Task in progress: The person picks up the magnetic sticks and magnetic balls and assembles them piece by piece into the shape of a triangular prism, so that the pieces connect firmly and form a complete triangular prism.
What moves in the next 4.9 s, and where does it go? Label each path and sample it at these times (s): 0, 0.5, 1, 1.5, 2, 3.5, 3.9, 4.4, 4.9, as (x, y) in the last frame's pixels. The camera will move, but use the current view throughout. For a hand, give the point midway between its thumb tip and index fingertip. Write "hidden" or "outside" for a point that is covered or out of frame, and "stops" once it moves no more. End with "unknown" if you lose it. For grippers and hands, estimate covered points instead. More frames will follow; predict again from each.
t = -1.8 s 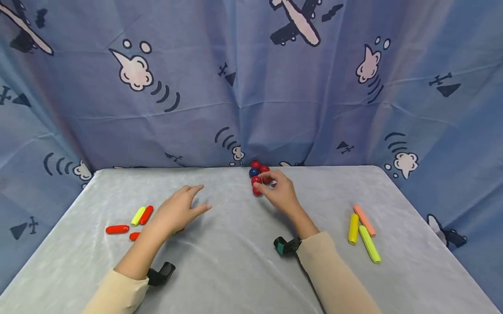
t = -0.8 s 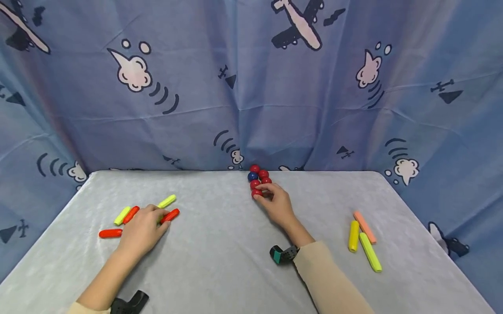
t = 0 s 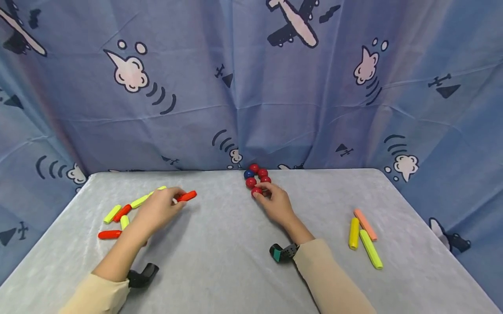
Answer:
red magnetic ball: (256, 192) (266, 183) (256, 189) (259, 202) (262, 199) (275, 192) (273, 193) (266, 218) (269, 212)
short red magnetic stick: (187, 196) (241, 193) (243, 196) (242, 200) (244, 198) (262, 187) (258, 188) (258, 206) (260, 200)
left hand: (196, 200) (250, 198) (251, 199) (251, 199) (243, 197) (258, 179) (254, 180) (256, 187) (217, 179)
right hand: (263, 190) (276, 178) (264, 186) (253, 201) (256, 198) (272, 187) (268, 188) (259, 189) (264, 187)

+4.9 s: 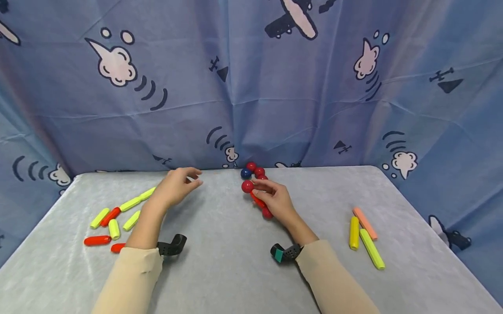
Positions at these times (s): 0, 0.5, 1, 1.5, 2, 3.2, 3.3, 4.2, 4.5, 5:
red magnetic ball: (267, 213) (270, 209) (271, 209) (271, 209) (271, 209) (270, 212) (271, 212) (276, 206) stops
red magnetic ball: (247, 187) (255, 180) (255, 180) (254, 180) (253, 181) (253, 184) (253, 185) (278, 174) (286, 175) (286, 176)
short red magnetic stick: (258, 201) (263, 195) (263, 196) (263, 196) (263, 196) (262, 200) (263, 201) (277, 192) stops
short neon yellow magnetic stick: (148, 194) (156, 190) (155, 186) (152, 179) (158, 178) (244, 199) (245, 199) (264, 182) (271, 177) (270, 179)
left hand: (212, 179) (167, 188) (165, 187) (164, 176) (172, 173) (259, 194) (260, 196) (250, 183) (252, 173) (253, 173)
right hand: (261, 186) (268, 181) (268, 181) (268, 181) (267, 182) (264, 184) (263, 187) (281, 175) (288, 173) (288, 173)

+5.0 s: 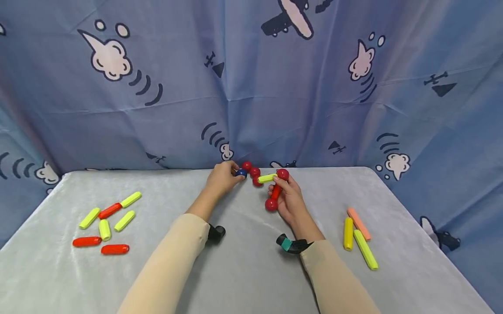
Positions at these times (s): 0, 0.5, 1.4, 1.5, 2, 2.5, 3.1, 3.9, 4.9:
red magnetic ball: (271, 205) (271, 204) (271, 207) (271, 207) (243, 217) (240, 223) (240, 211) stops
red magnetic ball: (282, 175) (282, 174) (278, 175) (278, 176) (271, 198) (269, 210) stops
blue magnetic ball: (241, 174) (252, 176) (247, 183) (246, 183) (245, 177) (247, 186) (256, 181) stops
short red magnetic stick: (277, 191) (277, 190) (274, 193) (274, 193) (257, 207) (256, 215) (256, 209) stops
short neon yellow magnetic stick: (267, 178) (267, 178) (262, 180) (262, 179) (257, 187) (259, 198) (264, 195) stops
short neon yellow magnetic stick: (131, 199) (131, 199) (131, 199) (131, 199) (131, 199) (131, 199) (132, 198) (133, 197) (136, 178)
left hand: (249, 172) (264, 176) (261, 183) (260, 181) (259, 176) (256, 185) (178, 171) (146, 194) (149, 176)
right hand: (284, 172) (283, 173) (278, 175) (277, 175) (269, 186) (261, 184) (267, 182) stops

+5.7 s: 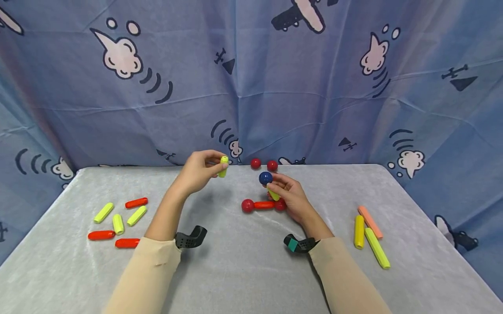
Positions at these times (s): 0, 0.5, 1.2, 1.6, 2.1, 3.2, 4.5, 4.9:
red magnetic ball: (248, 206) (248, 205) (248, 206) (248, 206) (242, 206) (237, 208) (232, 209) (233, 210)
red magnetic ball: (280, 205) (281, 205) (281, 205) (280, 205) (275, 206) (268, 207) stops
blue magnetic ball: (266, 178) (266, 177) (266, 177) (264, 177) (258, 178) (249, 184) stops
short red magnetic stick: (264, 205) (265, 205) (264, 205) (264, 205) (259, 206) (253, 208) stops
short red magnetic stick: (127, 242) (127, 242) (127, 242) (127, 242) hidden (135, 241) (206, 207) (231, 196)
short neon yellow magnetic stick: (273, 193) (275, 193) (274, 193) (274, 193) (267, 191) (258, 194) stops
short neon yellow magnetic stick: (223, 167) (250, 186) (254, 190) (256, 191) (250, 191) (243, 196) stops
left hand: (236, 162) (264, 183) (267, 189) (269, 191) (262, 190) (155, 232) (220, 202) (244, 193)
right hand: (276, 180) (276, 180) (276, 180) (276, 181) (274, 182) (266, 191) (264, 194) (263, 194)

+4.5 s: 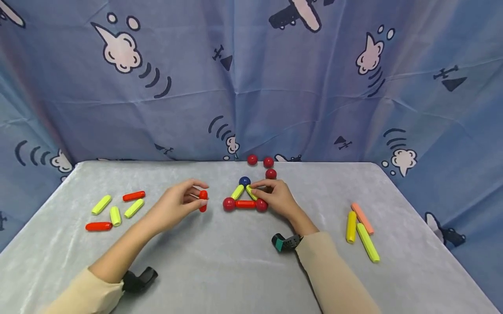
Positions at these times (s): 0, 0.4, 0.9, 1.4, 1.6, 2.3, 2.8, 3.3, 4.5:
red magnetic ball: (229, 204) (229, 205) (228, 205) (224, 198) (219, 195) (219, 194) (223, 186) (231, 180) (234, 180)
red magnetic ball: (261, 206) (261, 206) (260, 207) (255, 212) (239, 220) (225, 224) (223, 213) (221, 205) (220, 204)
blue magnetic ball: (244, 181) (245, 182) (246, 183) (251, 184) (250, 192) (249, 200) (251, 196) stops
short red magnetic stick: (245, 205) (246, 205) (245, 205) (240, 205) (229, 208) (222, 209) (223, 199) (227, 192) (227, 191)
short red magnetic stick: (203, 201) (227, 191) (228, 196) (224, 188) (217, 187) (218, 185) (224, 175) (233, 170) (234, 170)
short red magnetic stick: (134, 196) (134, 196) (134, 196) (134, 196) (134, 196) (134, 196) (136, 195) (139, 194) (212, 192)
short neon yellow magnetic stick: (252, 193) (252, 193) (252, 194) (252, 197) (245, 205) (237, 212) (237, 205) stops
left hand: (216, 196) (240, 188) (243, 201) (237, 195) (233, 194) (232, 191) (187, 175) (153, 191) (225, 190)
right hand: (260, 190) (259, 190) (260, 190) (259, 187) (257, 191) (250, 203) (251, 196) stops

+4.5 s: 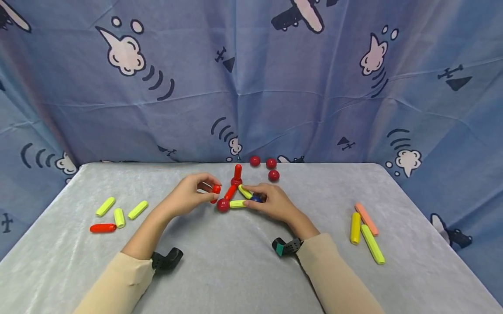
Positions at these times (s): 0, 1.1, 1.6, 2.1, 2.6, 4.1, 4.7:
red magnetic ball: (237, 181) (241, 186) (241, 187) (242, 187) (245, 194) (247, 199) (246, 199)
red magnetic ball: (223, 205) (214, 201) (213, 199) (212, 198) (213, 193) (219, 188) (219, 188)
blue magnetic ball: (258, 199) (243, 213) (240, 213) (238, 213) (226, 218) (218, 214) (217, 215)
short red magnetic stick: (237, 172) (242, 175) (243, 176) (243, 177) (245, 184) (247, 191) (248, 192)
short red magnetic stick: (215, 194) (216, 190) (213, 186) (212, 185) (212, 182) (220, 176) (219, 177)
short neon yellow magnetic stick: (238, 204) (228, 206) (226, 205) (224, 204) (219, 204) (218, 200) (218, 199)
short neon yellow magnetic stick: (245, 191) (242, 197) (241, 198) (240, 199) (236, 206) stops
left hand: (228, 191) (228, 193) (225, 191) (223, 190) (221, 192) (124, 212) (126, 224)
right hand: (251, 195) (250, 201) (249, 206) (259, 186) (249, 191) (248, 200) (249, 200)

